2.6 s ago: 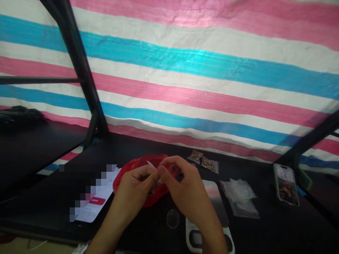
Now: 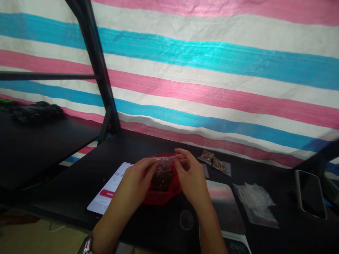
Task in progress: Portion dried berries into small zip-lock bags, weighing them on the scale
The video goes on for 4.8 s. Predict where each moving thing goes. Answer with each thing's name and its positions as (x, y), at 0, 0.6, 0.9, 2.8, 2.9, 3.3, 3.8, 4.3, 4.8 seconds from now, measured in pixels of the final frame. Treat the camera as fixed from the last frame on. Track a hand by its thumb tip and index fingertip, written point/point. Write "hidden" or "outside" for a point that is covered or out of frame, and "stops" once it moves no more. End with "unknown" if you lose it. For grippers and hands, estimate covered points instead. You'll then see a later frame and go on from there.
small clear zip-lock bag: (165, 166) (166, 164) (165, 162) (252, 191) (250, 191) hidden hidden hidden hidden
small clear zip-lock bag: (205, 170) (205, 170) (205, 170) (205, 170) (205, 170) (205, 170) (197, 170) (192, 175) (188, 173)
right hand: (175, 159)/(172, 150) (173, 161)/(167, 155) (172, 164)/(167, 158) (255, 193)/(253, 183) (252, 195)/(247, 189) (217, 169)/(211, 167) (199, 167)/(194, 171) (205, 171)/(196, 169) (201, 176)/(198, 174)

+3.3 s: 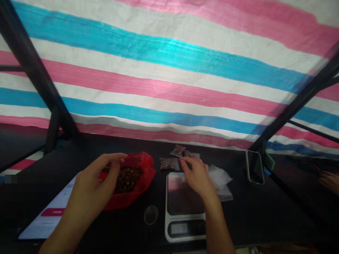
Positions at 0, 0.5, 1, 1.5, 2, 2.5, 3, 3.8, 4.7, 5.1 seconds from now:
red plastic bag of dried berries: (127, 181) (127, 181) (127, 181) (127, 181) (127, 181) (127, 181) (127, 181) (113, 185) (118, 187) (118, 187)
small clear zip-lock bag: (169, 164) (163, 166) (142, 171) (140, 170) (150, 164) (139, 171) (127, 162) (133, 161) (126, 167) (128, 166)
left hand: (123, 159)/(126, 158) (121, 161)/(129, 162) (153, 168)/(154, 159) (146, 171)/(143, 167) (147, 167)/(145, 172) (140, 169)/(138, 180) (118, 158)/(114, 166) (88, 176)/(104, 170) (113, 165)/(122, 163) (115, 163)/(123, 160)
right hand: (183, 161)/(179, 160) (167, 163)/(163, 167) (157, 165)/(151, 165) (156, 171)/(156, 170) (142, 171)/(150, 174) (140, 169)/(144, 174) (135, 156)/(139, 156) (136, 162)/(131, 154) (133, 162)/(128, 151) (133, 164)/(126, 155)

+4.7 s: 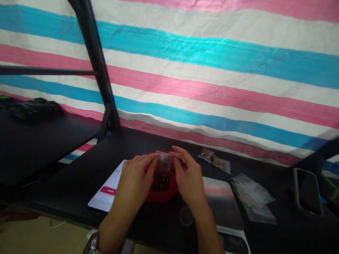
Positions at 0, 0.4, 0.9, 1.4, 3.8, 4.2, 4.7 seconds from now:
small clear zip-lock bag: (164, 162) (165, 162) (162, 157) (165, 157) (246, 176) stops
left hand: (157, 159)/(161, 158) (161, 157)/(163, 155) (158, 156)/(159, 154) (160, 162)/(164, 156) (152, 157)/(150, 155) (156, 158)/(154, 155) (197, 169)/(192, 165)
right hand: (173, 159)/(168, 148) (172, 161)/(166, 151) (170, 163)/(165, 156) (170, 162)/(164, 157) (225, 166)/(221, 166) (222, 169)/(219, 170) (220, 168)/(210, 159)

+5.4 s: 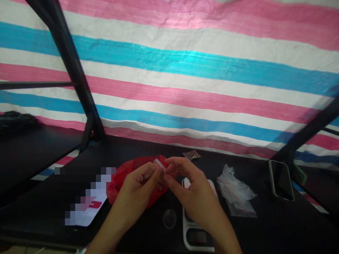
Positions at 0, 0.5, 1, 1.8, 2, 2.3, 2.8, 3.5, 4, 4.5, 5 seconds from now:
red plastic bag of dried berries: (132, 178) (132, 178) (132, 178) (134, 185) (132, 185) (132, 184) (141, 184) stops
small clear zip-lock bag: (160, 168) (158, 176) (148, 164) (147, 161) (143, 164) (143, 163) (143, 165) (235, 177) (227, 174) hidden hidden
small clear zip-lock bag: (192, 155) (192, 155) (192, 155) (192, 155) (192, 155) (192, 155) (192, 155) (192, 155) (192, 155) (192, 155) (173, 158)
left hand: (168, 168)/(164, 179) (160, 169)/(156, 186) (149, 171)/(144, 181) (118, 173)/(126, 166) (117, 167)/(123, 163) (115, 164)/(122, 160) (136, 168)/(142, 166) (127, 164)/(129, 163) (133, 164)/(133, 162) unknown
right hand: (166, 177)/(163, 163) (157, 177)/(162, 164) (160, 161)/(162, 156) (152, 162)/(150, 154) (152, 160)/(147, 155) (151, 160)/(148, 156) (149, 162)/(145, 157) (241, 175)/(242, 169) (230, 166)/(224, 162) (182, 164)/(182, 166) (178, 161)/(172, 159)

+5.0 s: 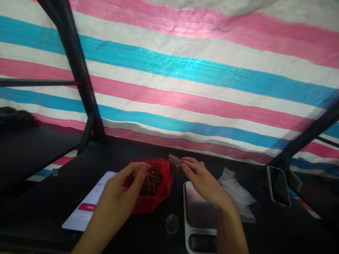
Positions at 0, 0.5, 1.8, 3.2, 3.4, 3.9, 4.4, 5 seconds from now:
red plastic bag of dried berries: (149, 186) (149, 186) (149, 186) (132, 191) (132, 191) (141, 189) (144, 186) (146, 186)
small clear zip-lock bag: (175, 162) (162, 175) (147, 167) (139, 176) (141, 174) (150, 172) (157, 166) (230, 174)
left hand: (148, 168)/(148, 169) (170, 173)/(163, 182) (147, 167)/(142, 176) (119, 196)/(128, 192) (118, 199)/(128, 199) (130, 201)/(143, 200) (129, 190)/(138, 183) (142, 186)/(148, 179)
right hand: (181, 165)/(175, 163) (171, 206)/(161, 189) (163, 161)/(161, 162) (143, 170)/(141, 164) (146, 168)/(142, 164) (156, 164)/(154, 159) (163, 161)/(163, 156) (240, 170)/(244, 168)

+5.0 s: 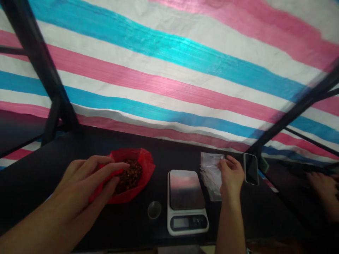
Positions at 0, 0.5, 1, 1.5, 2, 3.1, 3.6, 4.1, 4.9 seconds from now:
red plastic bag of dried berries: (127, 176) (127, 176) (130, 175) (135, 170) (130, 173) (134, 170) stops
small clear zip-lock bag: (213, 161) (211, 170) hidden hidden hidden hidden hidden hidden hidden
small clear plastic cup: (154, 210) (154, 210) (154, 210) (154, 210) (154, 210) (154, 210) (158, 207) (160, 191) (159, 191)
right hand: (221, 157)/(225, 155) (218, 168)/(214, 167) (143, 172)/(144, 157) (159, 157)/(158, 144) (161, 166)/(150, 152) (174, 152)/(165, 148) (212, 169)/(213, 165) (217, 168)/(214, 168) (221, 167)/(218, 171)

